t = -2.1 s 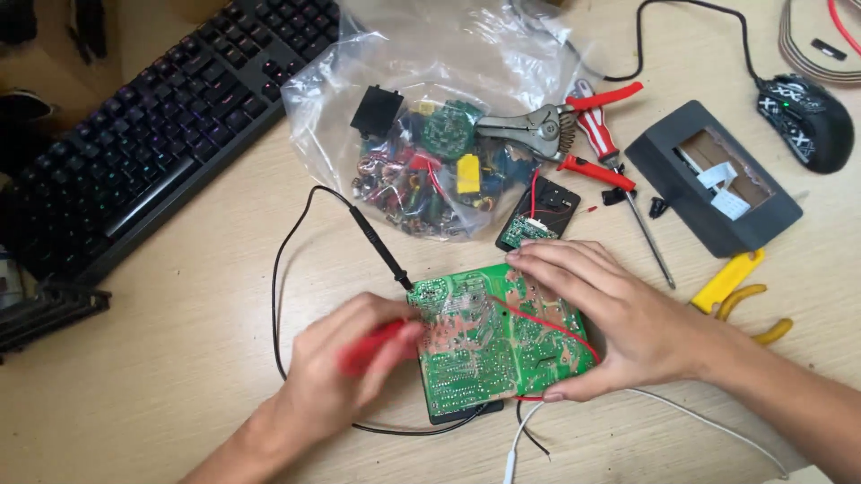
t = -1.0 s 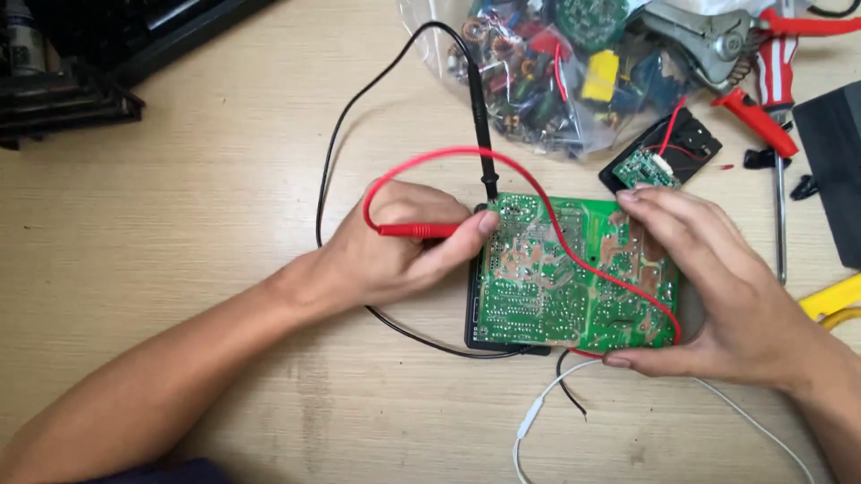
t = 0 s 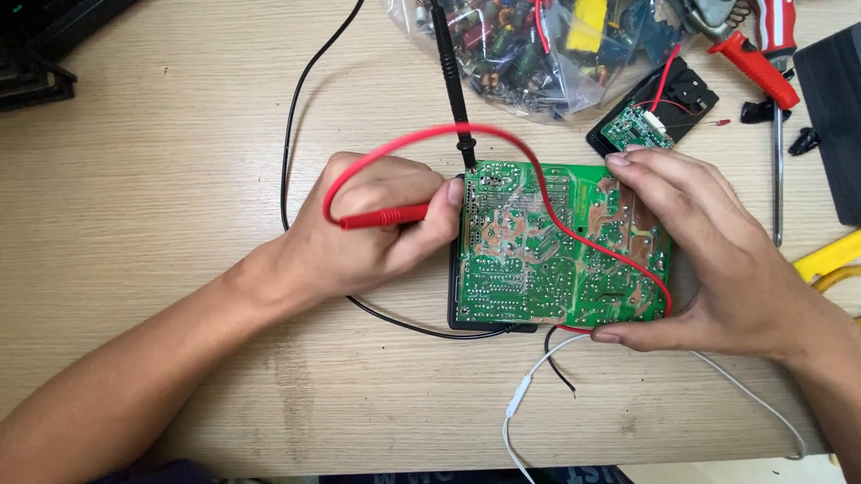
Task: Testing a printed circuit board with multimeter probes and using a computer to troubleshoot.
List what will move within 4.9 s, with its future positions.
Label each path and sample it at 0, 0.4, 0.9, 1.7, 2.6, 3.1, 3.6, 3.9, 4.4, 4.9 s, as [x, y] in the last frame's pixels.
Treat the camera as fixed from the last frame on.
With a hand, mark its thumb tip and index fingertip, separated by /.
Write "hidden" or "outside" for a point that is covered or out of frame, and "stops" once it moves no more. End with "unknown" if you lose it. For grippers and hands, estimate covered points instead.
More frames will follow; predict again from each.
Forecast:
red multimeter probe: [390, 215] [473, 223] [442, 193] [415, 216] [387, 167] [464, 262] [438, 268] [430, 261] [426, 268] [384, 208]
left hand: [461, 188]/[398, 229] [493, 211]/[449, 216] [481, 206]/[445, 224] [472, 208]/[419, 246] [457, 188]/[423, 235] [492, 217]/[445, 226] [477, 219]/[438, 238] [469, 218]/[435, 238] [469, 219]/[438, 232] [456, 210]/[414, 249]

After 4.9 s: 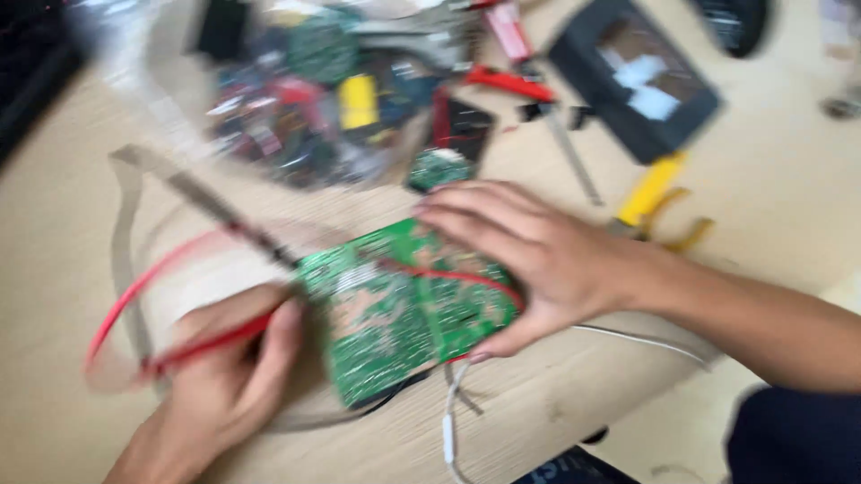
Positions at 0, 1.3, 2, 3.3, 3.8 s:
red multimeter probe: [222, 339] [303, 325] [255, 330] [315, 307] [478, 228]
green printed circuit board: [406, 307] [422, 292] stops
left hand: [294, 308]/[275, 357] [323, 294]/[327, 322] [305, 296]/[289, 350] [333, 294]/[308, 320] [437, 276]/[375, 279]
right hand: [475, 364]/[424, 219] [487, 351]/[427, 211] [485, 354]/[424, 213] [498, 343]/[467, 269] [478, 243]/[455, 228]

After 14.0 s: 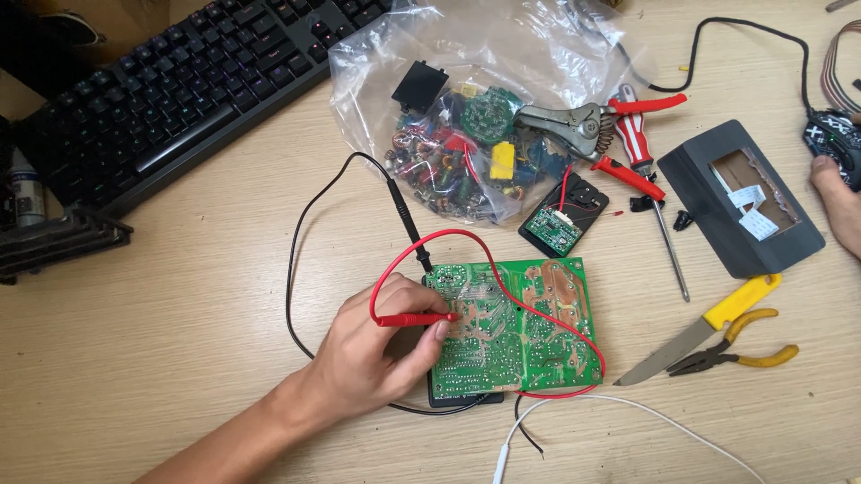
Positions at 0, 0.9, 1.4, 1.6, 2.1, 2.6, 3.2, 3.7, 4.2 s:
red multimeter probe: [414, 319] [417, 315] [426, 304] [490, 288] [538, 269] [580, 252] [561, 266] [558, 270] [533, 305]
black multimeter probe: [409, 223] [409, 223] [409, 223] [409, 223] [409, 223] [409, 216] [414, 211] [428, 212] [427, 216]
left hand: [446, 324]/[443, 312] [448, 320]/[445, 309] [451, 318]/[443, 306] [490, 309]/[468, 300] [417, 263]/[389, 296] [429, 264]/[418, 279] [434, 272]/[425, 298] [436, 273]/[420, 300] [436, 277]/[416, 305]

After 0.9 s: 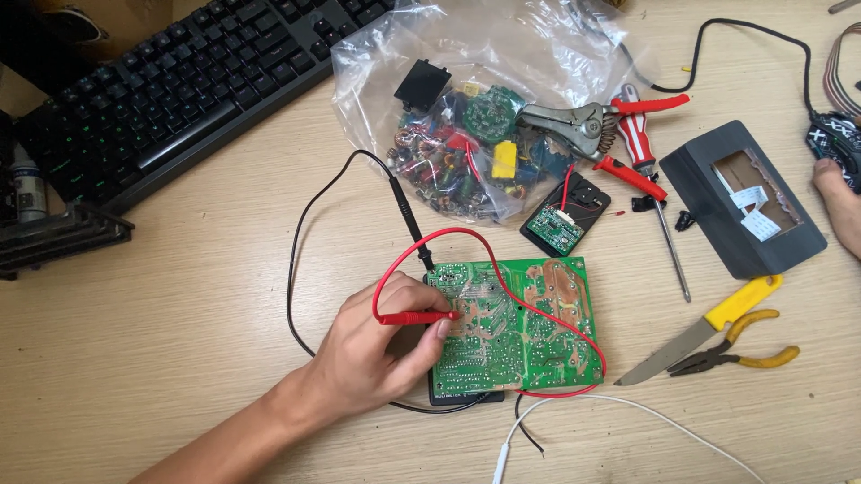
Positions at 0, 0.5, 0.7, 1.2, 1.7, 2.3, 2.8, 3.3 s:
red multimeter probe: [417, 317] [426, 306] [490, 290] [538, 271] [580, 255] [561, 268] [558, 273] [532, 307]
black multimeter probe: [410, 222] [410, 222] [410, 222] [410, 222] [410, 218] [414, 213] [428, 214] [427, 218]
left hand: [448, 322]/[445, 311] [451, 320]/[443, 308] [490, 312]/[468, 302] [417, 265]/[388, 298] [429, 266]/[418, 281] [434, 274]/[424, 300] [436, 275]/[419, 302] [436, 279]/[415, 307]
right hand: [816, 156]/[851, 159] [828, 176]/[802, 183] [671, 284]/[648, 251] [720, 118]/[721, 127] [563, 259]/[553, 248] [546, 279]/[536, 262] [542, 285]/[527, 266] [535, 320]/[512, 298]

